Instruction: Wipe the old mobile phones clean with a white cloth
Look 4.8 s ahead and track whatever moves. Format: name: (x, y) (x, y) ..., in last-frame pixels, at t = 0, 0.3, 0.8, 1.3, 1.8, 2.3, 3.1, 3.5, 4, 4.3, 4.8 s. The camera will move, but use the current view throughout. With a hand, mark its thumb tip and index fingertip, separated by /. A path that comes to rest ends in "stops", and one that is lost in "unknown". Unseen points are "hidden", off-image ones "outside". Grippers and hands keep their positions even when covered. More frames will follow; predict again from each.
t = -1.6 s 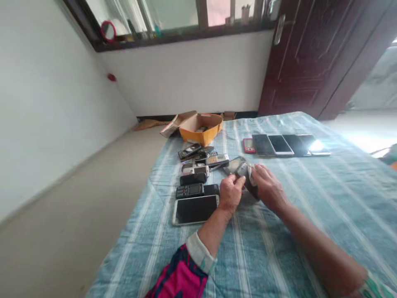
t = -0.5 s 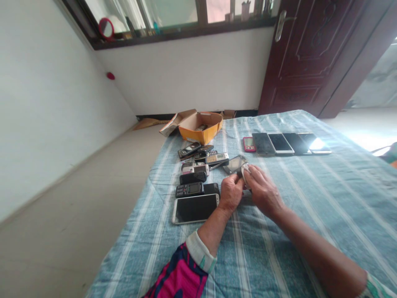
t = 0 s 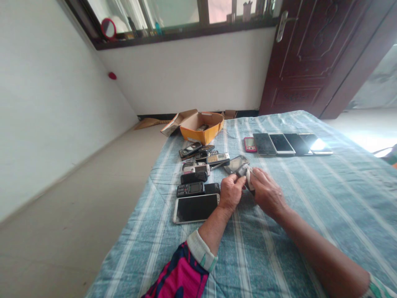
black smartphone: (247, 180) (247, 180) (249, 181) (248, 181) (247, 182) (244, 185) (237, 183) (238, 184) (242, 179) (249, 179) (252, 179)
white cloth: (249, 175) (249, 176) (253, 175) (252, 176) (250, 177) (244, 178) (240, 182) (241, 183) (244, 175) (242, 169) (240, 167)
left hand: (245, 177)/(245, 185) (245, 176)/(245, 185) (244, 177)/(244, 184) (244, 177)/(243, 185) (242, 176)/(243, 184) (238, 173)/(237, 185) (236, 176)/(234, 186) (238, 175)/(235, 176) (239, 174)/(237, 170) (237, 172)/(239, 169) (235, 172)/(239, 173)
right hand: (254, 183)/(246, 175) (253, 183)/(245, 176) (258, 180)/(251, 176) (255, 182)/(249, 176) (254, 185)/(246, 178) (251, 187)/(240, 179) (245, 196)/(235, 185) (245, 194)/(237, 188) (247, 189)/(241, 181) (247, 187)/(237, 176) (238, 189)/(233, 177)

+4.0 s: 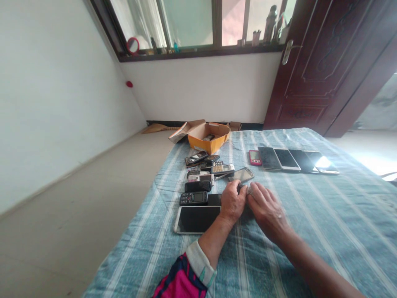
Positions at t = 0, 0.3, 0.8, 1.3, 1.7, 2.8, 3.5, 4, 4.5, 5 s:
black smartphone: (247, 192) (254, 192) (257, 192) (257, 192) (256, 194) (252, 193) (252, 194) (248, 197) (253, 194) (249, 198)
white cloth: (249, 188) (248, 182) (246, 180) (244, 186) (244, 187) (249, 186) (243, 189) (246, 190) (241, 191) (248, 190)
left hand: (245, 186)/(243, 182) (243, 184)/(244, 181) (241, 183)/(245, 185) (239, 185)/(243, 192) (239, 190)/(243, 196) (242, 193)/(243, 193) (242, 210)/(242, 198) (243, 212)/(242, 196) (243, 210)/(243, 199) (242, 214)/(242, 201)
right hand: (253, 202)/(246, 193) (252, 200)/(243, 188) (243, 202)/(239, 189) (244, 199)/(238, 189) (245, 198)/(239, 188) (252, 192)/(246, 184) (248, 197)/(240, 187) (250, 195)/(243, 188) (243, 200)/(234, 192) (250, 193)/(244, 186)

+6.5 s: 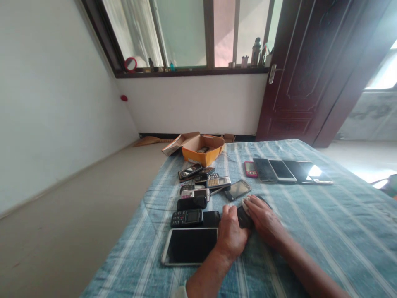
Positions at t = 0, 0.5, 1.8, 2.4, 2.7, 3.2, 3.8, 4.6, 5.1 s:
white cloth: (246, 205) (243, 208) (251, 211) (251, 212) (258, 209) (261, 209) (260, 210) (250, 207) (246, 205)
right hand: (250, 209)/(241, 201) (248, 217)/(238, 208) (259, 224)/(248, 210) (260, 226)/(249, 211) (264, 220)/(256, 207) (266, 220)/(259, 207) (265, 222)/(258, 209) (256, 219)/(247, 207) (250, 215)/(240, 206)

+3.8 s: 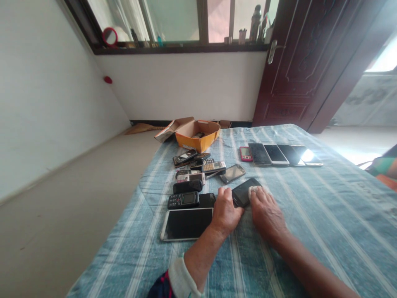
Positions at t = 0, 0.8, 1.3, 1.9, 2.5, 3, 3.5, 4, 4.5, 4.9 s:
white cloth: (252, 192) (243, 190) (239, 188) (244, 186) (245, 188) (248, 187) (243, 187) (238, 190) (244, 188) (241, 186)
right hand: (256, 202)/(249, 191) (248, 200)/(239, 190) (242, 196)/(233, 189) (246, 191)/(239, 183) (249, 196)/(240, 188) (252, 193)/(245, 184) (247, 194)/(240, 187) (242, 201)/(233, 192) (247, 195)/(239, 188) (245, 192)/(238, 185)

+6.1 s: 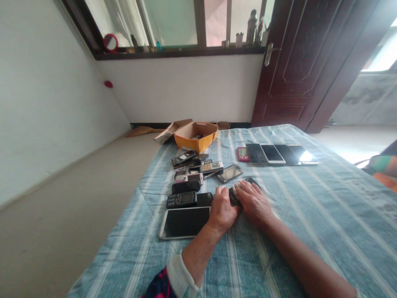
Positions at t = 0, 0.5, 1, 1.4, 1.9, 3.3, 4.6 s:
white cloth: (236, 189) (240, 186) (241, 184) (236, 188) (245, 188) (243, 186) (241, 187)
right hand: (240, 196)/(232, 188) (243, 193)/(236, 186) (244, 188)/(238, 181) (241, 198)/(233, 189) (247, 195)/(241, 187) (248, 191)/(242, 184) (246, 191)/(239, 186)

